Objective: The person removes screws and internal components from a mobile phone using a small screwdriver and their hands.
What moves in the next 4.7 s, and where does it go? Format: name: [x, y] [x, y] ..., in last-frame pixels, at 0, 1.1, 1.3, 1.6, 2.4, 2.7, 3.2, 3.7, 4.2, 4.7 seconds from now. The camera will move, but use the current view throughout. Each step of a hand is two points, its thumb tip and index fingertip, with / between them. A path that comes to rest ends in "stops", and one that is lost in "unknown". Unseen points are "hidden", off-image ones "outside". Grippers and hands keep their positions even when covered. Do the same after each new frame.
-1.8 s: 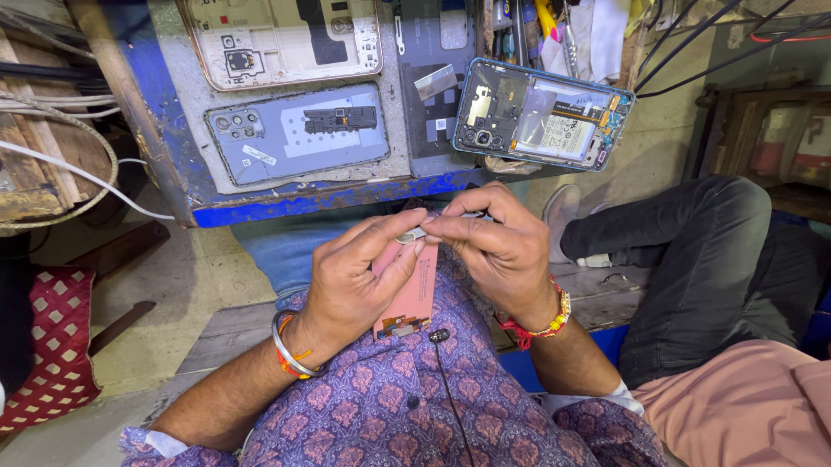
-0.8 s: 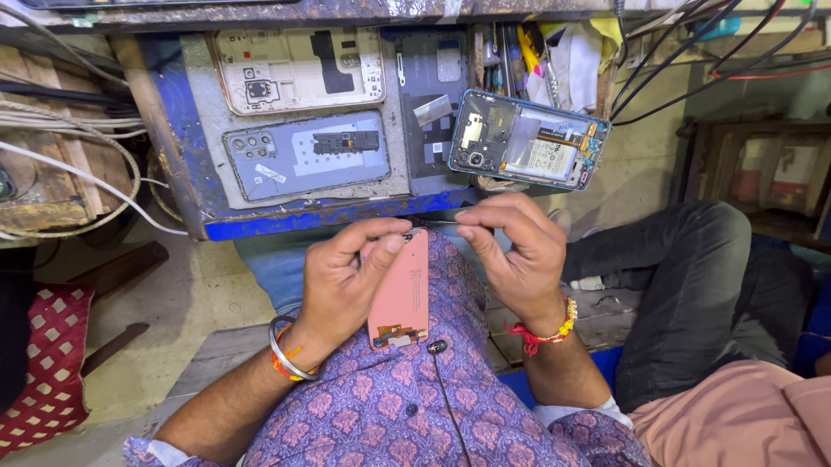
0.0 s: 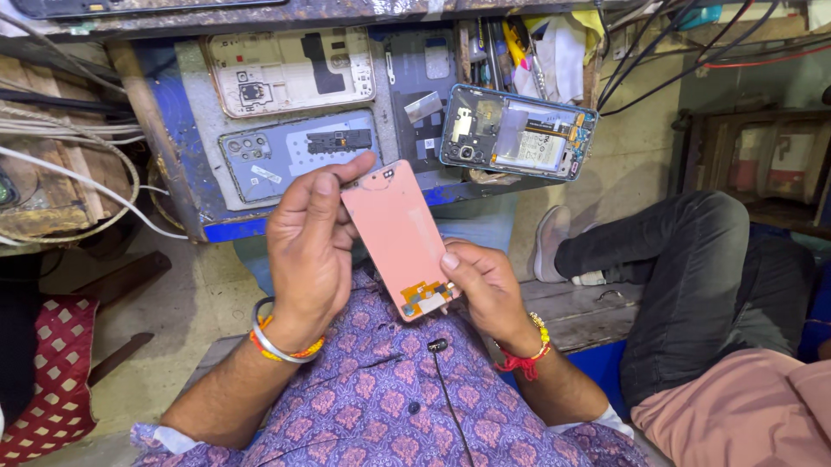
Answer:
pink-backed phone display panel: [399, 239] [431, 216] [428, 218] [423, 219] [424, 222] [420, 219] [419, 217] [425, 217] [441, 219] [442, 215]
left hand: [321, 184]/[349, 173] [369, 254]/[376, 232] [359, 243]/[361, 227] [352, 242]/[355, 226] [358, 249]/[358, 229] [350, 237]/[351, 224] [346, 234]/[348, 220] [355, 241]/[354, 227] [377, 255]/[378, 236] [368, 236]/[374, 227]
right hand: [445, 257]/[423, 272] [505, 216]/[493, 214] [510, 220]/[492, 219] [506, 222]/[487, 221] [510, 221]/[489, 220] [507, 225]/[487, 217] [513, 225]/[489, 212] [516, 223]/[493, 213] [490, 214]/[494, 214] [485, 211]/[497, 211]

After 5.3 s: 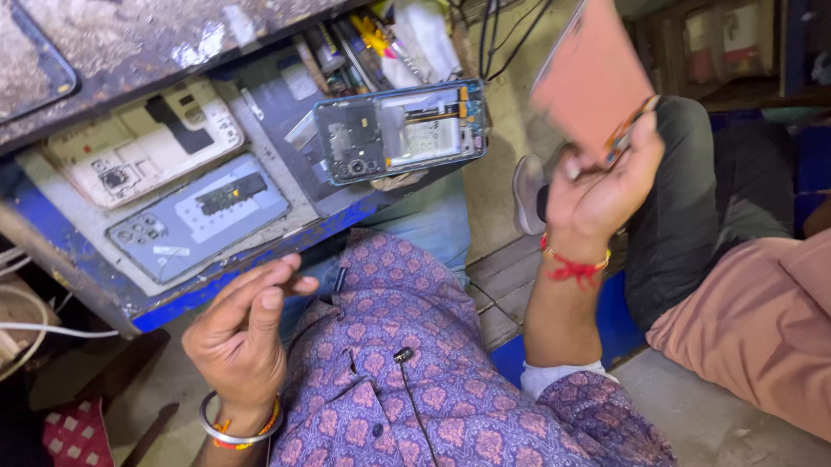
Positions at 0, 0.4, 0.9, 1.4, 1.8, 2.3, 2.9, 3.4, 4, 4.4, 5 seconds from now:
pink-backed phone display panel: [595, 80] [598, 38] outside stops
opened phone chassis with battery: [401, 131] [401, 131] [401, 131] [401, 131] [401, 131] [401, 131] [401, 131] [401, 131] [415, 137] [300, 201] [245, 230]
thin flat metal blade: hidden hidden [645, 61] [456, 35] [267, 10] [267, 10] [267, 10] [267, 10] [267, 10] [267, 10] hidden
left hand: [272, 285]/[281, 268] [305, 286]/[309, 270] [315, 280]/[317, 261] [295, 294]/[302, 267] [294, 292]/[298, 253] [356, 288]/[341, 223] [364, 253]/[357, 241] [426, 180]/[444, 65] [430, 191]/[426, 75] [207, 198]/[322, 137] [174, 249]/[246, 168]
right hand: [646, 126]/[617, 113] [688, 8]/[664, 1] [626, 81]/[690, 42] [284, 10]/[255, 8] [363, 108]/[339, 87] [372, 292]/[362, 269] [431, 234]/[432, 208] [488, 211]/[500, 183] [499, 210]/[515, 184] [454, 229]/[465, 204] [362, 302]/[368, 275]

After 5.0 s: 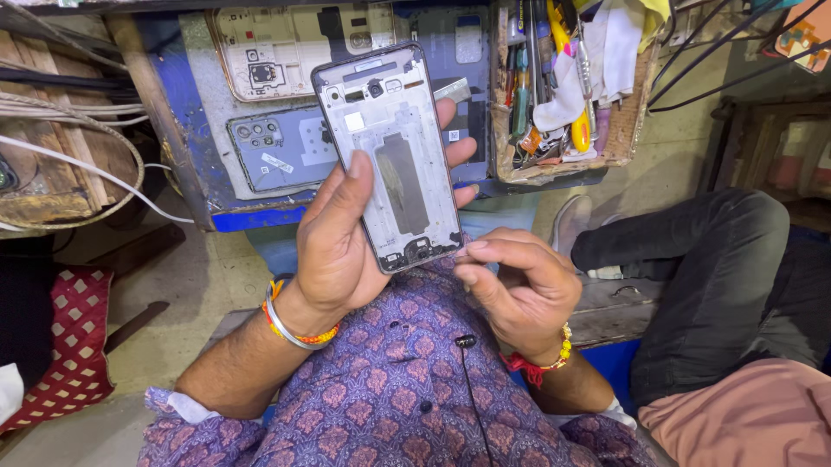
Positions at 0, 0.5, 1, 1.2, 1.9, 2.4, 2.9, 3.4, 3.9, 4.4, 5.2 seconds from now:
opened phone chassis with battery: [390, 158] [398, 161] [406, 168] [413, 168] [412, 170] [411, 169] [402, 166] [414, 169] [424, 173] [448, 146] [449, 153]
left hand: [344, 150]/[417, 98] [395, 250]/[416, 111] [393, 268]/[413, 122] [393, 271]/[419, 126] [401, 271]/[418, 131] [415, 266]/[417, 140] [408, 265]/[415, 131] [435, 259]/[433, 139] [429, 259]/[442, 149] [414, 247]/[438, 161] [423, 240]/[414, 171]
right hand: [459, 270]/[477, 246] [463, 258]/[471, 243] [449, 266]/[458, 247] [436, 273]/[441, 251] [432, 270]/[433, 249] [438, 270]/[432, 248] [465, 251]/[473, 233] [456, 259]/[436, 255] [442, 259]/[432, 253] [457, 245]/[440, 233] [440, 237]/[433, 226]

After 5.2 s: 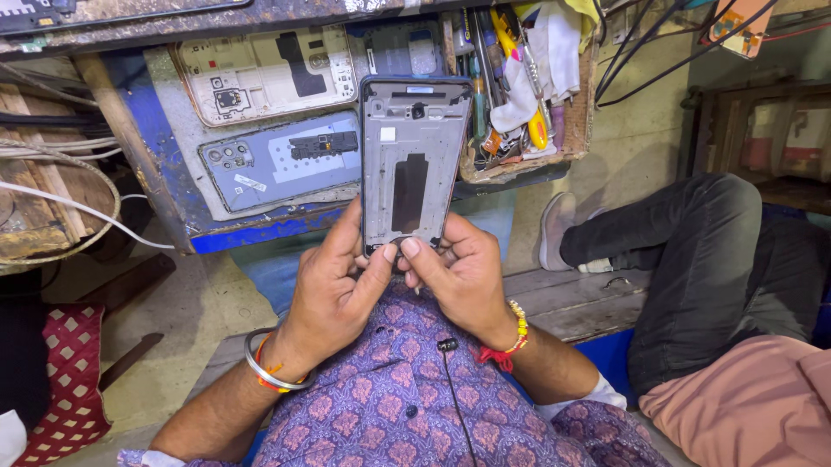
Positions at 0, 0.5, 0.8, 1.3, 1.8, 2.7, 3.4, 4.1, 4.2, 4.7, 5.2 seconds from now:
opened phone chassis with battery: [412, 166] [415, 179] [353, 259] [259, 270] [316, 267] [351, 263] [441, 181] [531, 150] [529, 148] stops
thin flat metal blade: hidden outside outside outside outside outside [541, 56] [621, 117] [628, 134] hidden hidden
left hand: [390, 251]/[375, 186] [391, 258]/[376, 200] [298, 277]/[367, 186] [126, 253]/[269, 196] [224, 230]/[346, 186] [282, 213]/[376, 186] [362, 139]/[433, 90] [452, 189]/[457, 113] [458, 188]/[460, 104] [471, 212]/[438, 98] [473, 207]/[450, 99]
right hand: [408, 246]/[401, 237] [424, 247]/[417, 236] [407, 295]/[405, 293] [369, 286]/[374, 273] [447, 190]/[442, 178] outside [522, 232]/[504, 229] [612, 132]/[609, 135] [605, 128]/[608, 131] [559, 143]/[571, 128] [469, 134]/[474, 117]

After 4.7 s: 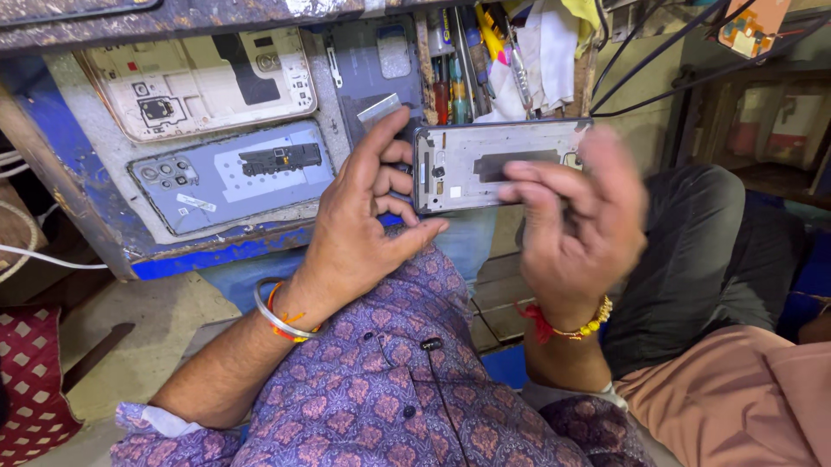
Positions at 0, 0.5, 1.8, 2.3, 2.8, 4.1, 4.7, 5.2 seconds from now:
left hand: [442, 228]/[401, 108] [444, 223]/[415, 109] [440, 225]/[410, 114] [440, 221]/[411, 114] [438, 221]/[413, 115] [441, 222]/[411, 116] [438, 221]/[410, 114] [432, 214]/[407, 109]
right hand: [535, 165]/[547, 151] [435, 153]/[439, 138] [426, 159]/[424, 142] [425, 154]/[427, 143] [425, 174]/[429, 166] [428, 145]/[432, 132] [427, 152]/[432, 139] [424, 191]/[426, 178]

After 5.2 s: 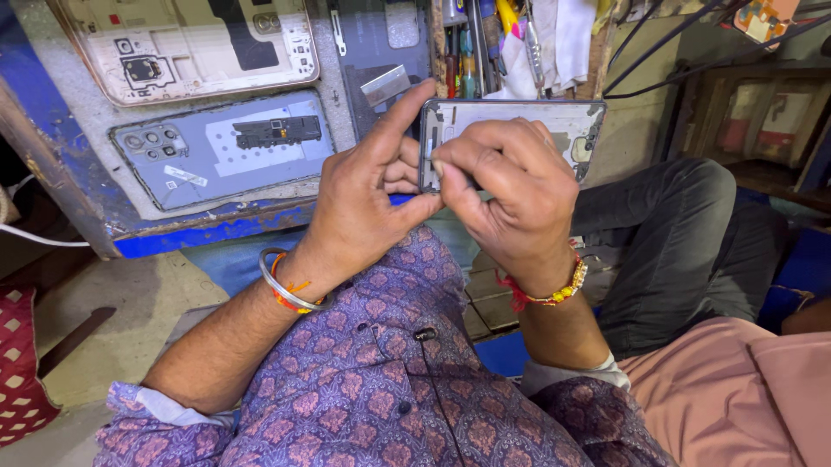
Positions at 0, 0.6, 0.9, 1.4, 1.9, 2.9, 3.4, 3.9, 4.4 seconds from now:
right hand: [440, 168]/[445, 153] [434, 178]/[441, 165] [435, 188]/[441, 176] [435, 183]/[442, 171] [442, 204]/[444, 187] [442, 187]/[449, 167] [449, 120]/[455, 105] [445, 122]/[452, 107] [448, 156]/[448, 139]

